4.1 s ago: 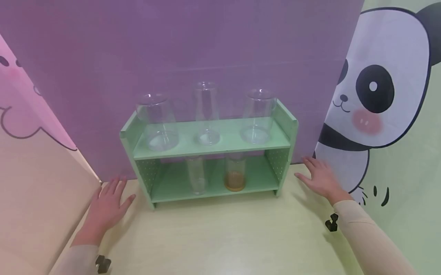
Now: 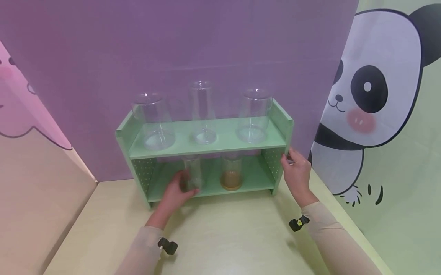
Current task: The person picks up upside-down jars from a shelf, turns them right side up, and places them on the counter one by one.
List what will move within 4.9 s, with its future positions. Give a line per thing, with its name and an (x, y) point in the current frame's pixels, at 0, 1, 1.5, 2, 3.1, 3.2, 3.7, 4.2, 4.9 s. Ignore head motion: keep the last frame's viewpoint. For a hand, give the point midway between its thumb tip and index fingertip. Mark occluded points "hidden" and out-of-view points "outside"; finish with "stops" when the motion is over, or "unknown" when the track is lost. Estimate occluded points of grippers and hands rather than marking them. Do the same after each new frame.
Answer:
slim clear jar with translucent lid: (194, 174) (202, 190) (217, 201) (220, 204) (218, 201) (218, 200) (216, 199) (210, 197) (214, 203)
left hand: (189, 179) (198, 202) (209, 208) (213, 210) (197, 206) (196, 205) (188, 196) (189, 183) (207, 180)
right hand: (276, 150) (257, 167) (217, 178) (212, 185) (233, 187) (234, 189) (231, 198) (220, 209) (210, 216)

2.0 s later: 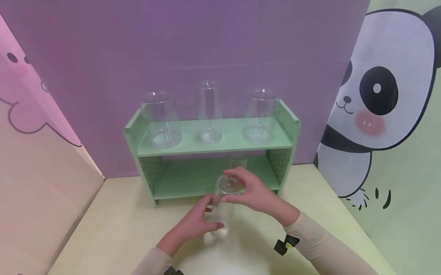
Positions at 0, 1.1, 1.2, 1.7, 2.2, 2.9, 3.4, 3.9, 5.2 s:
slim clear jar with translucent lid: (225, 203) (223, 200) (223, 199) (220, 198) (215, 196) (219, 202) (219, 202) (211, 206) (193, 206)
left hand: (217, 209) (202, 204) (200, 203) (193, 194) (194, 182) (212, 179) (212, 181) (207, 184) (189, 187)
right hand: (217, 184) (238, 187) (238, 189) (235, 198) (225, 209) (214, 215) (217, 212) (251, 184) (284, 139)

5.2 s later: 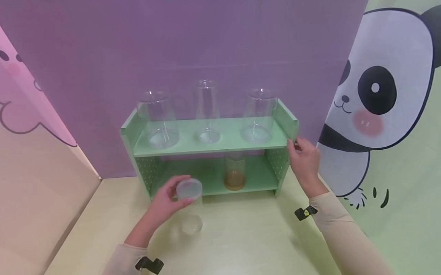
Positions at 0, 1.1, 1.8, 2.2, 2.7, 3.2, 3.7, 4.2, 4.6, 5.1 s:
slim clear jar with translucent lid: (190, 206) (163, 200) stops
left hand: (187, 187) (157, 183) (156, 184) (155, 184) (128, 160) (130, 145) stops
right hand: (282, 139) (282, 139) (282, 139) (282, 139) (281, 139) (281, 141) (281, 140) (282, 155) (247, 176) (234, 177)

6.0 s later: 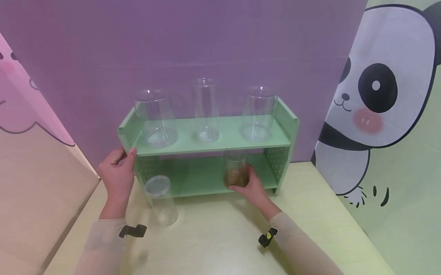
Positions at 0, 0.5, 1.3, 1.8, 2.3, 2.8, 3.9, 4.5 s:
clear jar with brown lid: (236, 170) (237, 177) (235, 188) (231, 190) (226, 197) (222, 202) (218, 195) (222, 197)
left hand: (129, 147) (129, 147) (129, 147) (135, 157) (211, 180) (219, 182) (198, 182) (200, 202)
right hand: (230, 174) (232, 183) (230, 193) (226, 197) (223, 203) (219, 205) (229, 199) (237, 188)

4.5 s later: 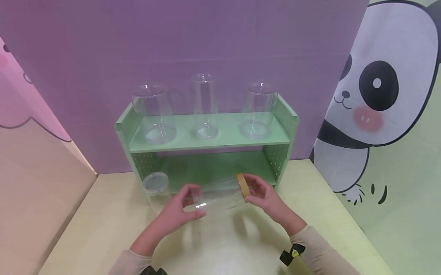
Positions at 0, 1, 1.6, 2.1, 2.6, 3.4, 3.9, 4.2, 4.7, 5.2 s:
clear jar with brown lid: (220, 194) (222, 206) (221, 205) (224, 205) (224, 204) (223, 205) (217, 200) (209, 198) (193, 197) (187, 198)
left hand: (198, 199) (216, 216) (215, 211) (176, 178) (120, 142) (127, 140) stops
right hand: (236, 185) (219, 184) (218, 184) (219, 186) (219, 187) (218, 186) (212, 183) (204, 181) (188, 181) (182, 185)

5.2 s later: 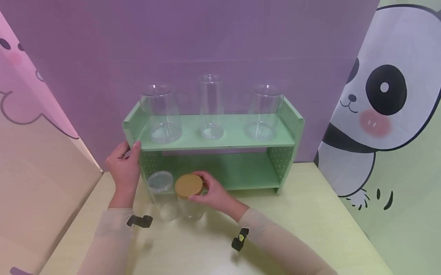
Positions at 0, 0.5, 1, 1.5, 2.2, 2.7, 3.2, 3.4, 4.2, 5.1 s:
wide clear jar with translucent lid: (264, 112) (264, 112) (264, 112) (264, 112) (264, 112) (264, 112) (263, 113) (266, 114) (260, 128) (243, 157)
right hand: (186, 184) (184, 186) (187, 186) (230, 156) (260, 126) (259, 120) (259, 120) (261, 121) (255, 137) (239, 166)

